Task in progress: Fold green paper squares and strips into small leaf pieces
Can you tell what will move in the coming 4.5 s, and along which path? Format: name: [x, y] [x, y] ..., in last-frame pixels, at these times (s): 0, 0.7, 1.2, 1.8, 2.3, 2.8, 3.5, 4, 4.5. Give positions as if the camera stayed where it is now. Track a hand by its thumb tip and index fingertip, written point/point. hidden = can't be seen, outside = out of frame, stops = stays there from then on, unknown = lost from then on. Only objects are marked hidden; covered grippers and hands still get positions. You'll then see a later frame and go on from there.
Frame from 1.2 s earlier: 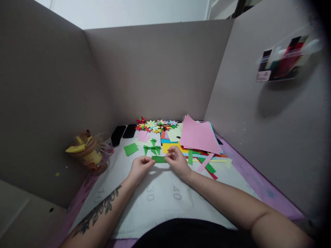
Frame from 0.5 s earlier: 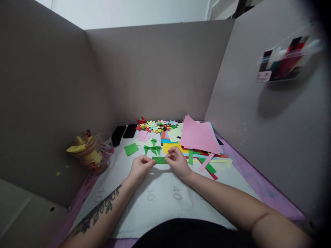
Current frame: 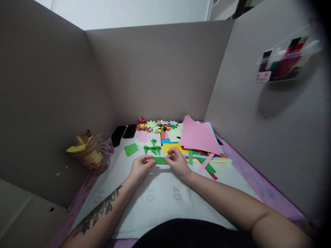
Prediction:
small folded green paper: [160, 161] [159, 164] [160, 170] [162, 166] [160, 167] [154, 160] [160, 156] [161, 157] [158, 158]
left hand: [156, 161]/[153, 159] [158, 162]/[155, 164] [159, 167]/[159, 168] [158, 168]/[161, 169] [156, 171]/[160, 167] [151, 164]/[149, 157] [151, 161]/[147, 155] [154, 159]/[151, 154] [156, 163]/[153, 159]
right hand: [166, 159]/[169, 153] [164, 161]/[162, 161] [162, 166]/[161, 168] [162, 169]/[162, 171] [162, 170]/[162, 171] [167, 161]/[166, 163] [166, 157]/[171, 159] [166, 158]/[169, 161] [165, 162]/[159, 156]

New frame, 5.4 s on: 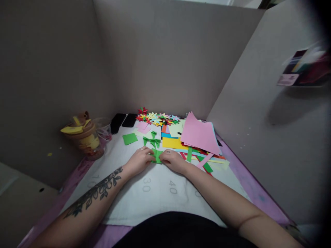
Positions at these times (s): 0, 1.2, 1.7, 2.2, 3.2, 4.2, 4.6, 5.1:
left hand: [151, 160]/[157, 161] [151, 168]/[157, 168] [151, 166]/[158, 165] [152, 168]/[158, 166] [151, 165]/[156, 163] [151, 159]/[151, 162] [153, 167]/[154, 166] [153, 158]/[152, 161]
right hand: [163, 160]/[160, 163] [161, 157]/[161, 159] [161, 157]/[161, 159] [161, 157]/[161, 159] [163, 161]/[157, 163] [163, 167]/[157, 168] [165, 165]/[157, 164] [162, 167]/[155, 167]

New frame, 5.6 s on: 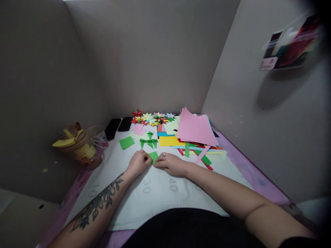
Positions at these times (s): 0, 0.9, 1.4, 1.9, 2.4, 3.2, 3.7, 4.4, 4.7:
small folded green paper: [154, 157] [152, 158] [152, 160] [158, 168] [154, 153] [156, 160] stops
left hand: [150, 159]/[149, 161] [145, 159]/[148, 158] [144, 155]/[146, 155] [154, 162]/[153, 158] [152, 158]/[153, 154] [150, 170]/[159, 171] [151, 168]/[159, 168] [153, 171]/[158, 170] unknown
right hand: [161, 166]/[153, 168] [161, 167]/[153, 168] [161, 162]/[157, 164] [159, 158]/[156, 156] [155, 161]/[152, 160] [160, 161]/[160, 163] [160, 158]/[160, 160] stops

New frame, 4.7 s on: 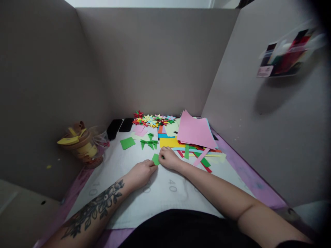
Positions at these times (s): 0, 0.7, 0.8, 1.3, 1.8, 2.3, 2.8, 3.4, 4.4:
right hand: [160, 157]/[160, 160] [162, 167]/[156, 168] [163, 166]/[157, 168] [164, 164]/[157, 165] [164, 164]/[156, 164] [163, 164]/[154, 164] [162, 164]/[154, 163] [163, 164]/[154, 164] [161, 167]/[155, 167]

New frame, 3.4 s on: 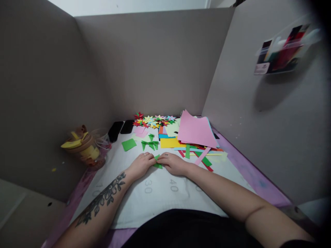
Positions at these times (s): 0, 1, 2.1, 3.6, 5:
left hand: [154, 164]/[155, 165] [154, 163]/[155, 164] [154, 161]/[154, 162] [149, 157]/[150, 157] [149, 155]/[149, 152]
right hand: [164, 164]/[156, 164] [162, 167]/[156, 168] [163, 167]/[157, 168] [164, 171]/[159, 174] unknown

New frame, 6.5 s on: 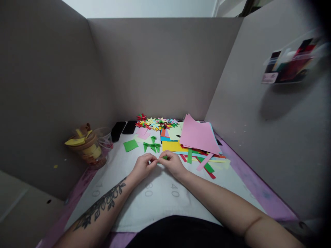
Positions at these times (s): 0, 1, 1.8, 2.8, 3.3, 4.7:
small folded green paper: [165, 158] [158, 152] [157, 154] [156, 152] [155, 153] [151, 157]
left hand: [156, 161]/[157, 164] [156, 162]/[155, 160] [157, 164]/[155, 160] [157, 164]/[154, 156] [154, 165]/[153, 158] [154, 161]/[152, 161]

